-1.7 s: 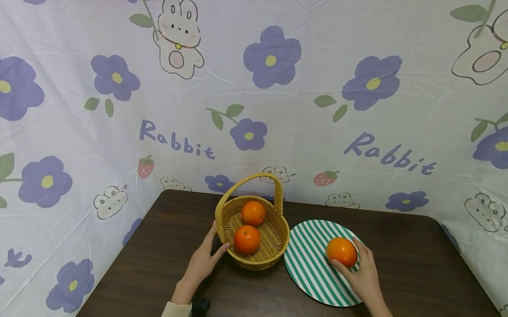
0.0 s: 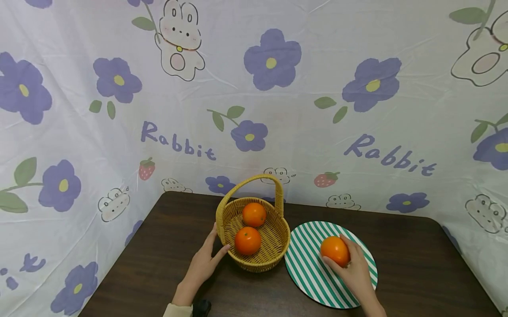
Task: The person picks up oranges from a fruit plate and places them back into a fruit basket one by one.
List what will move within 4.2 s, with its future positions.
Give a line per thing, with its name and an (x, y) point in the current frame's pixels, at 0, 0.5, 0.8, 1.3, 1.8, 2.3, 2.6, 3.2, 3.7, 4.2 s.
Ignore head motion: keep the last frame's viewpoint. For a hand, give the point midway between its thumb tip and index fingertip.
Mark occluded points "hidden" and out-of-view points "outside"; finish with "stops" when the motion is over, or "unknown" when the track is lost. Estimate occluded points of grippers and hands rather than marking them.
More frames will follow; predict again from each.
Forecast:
orange: (335, 252) (327, 248) (323, 245) (319, 244) (313, 240) (307, 238) (303, 236) (294, 234) (289, 233) (286, 232)
right hand: (329, 237) (322, 234) (318, 233) (314, 231) (308, 228) (303, 226) (299, 225) (290, 223) (286, 222) (282, 221)

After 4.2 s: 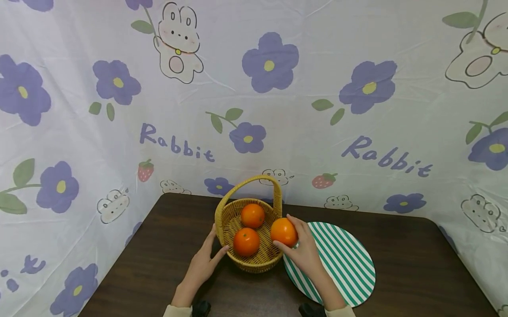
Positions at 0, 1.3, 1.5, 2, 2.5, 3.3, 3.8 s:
orange: (284, 232) (271, 236) (270, 237) stops
right hand: (281, 222) (269, 225) (268, 226) stops

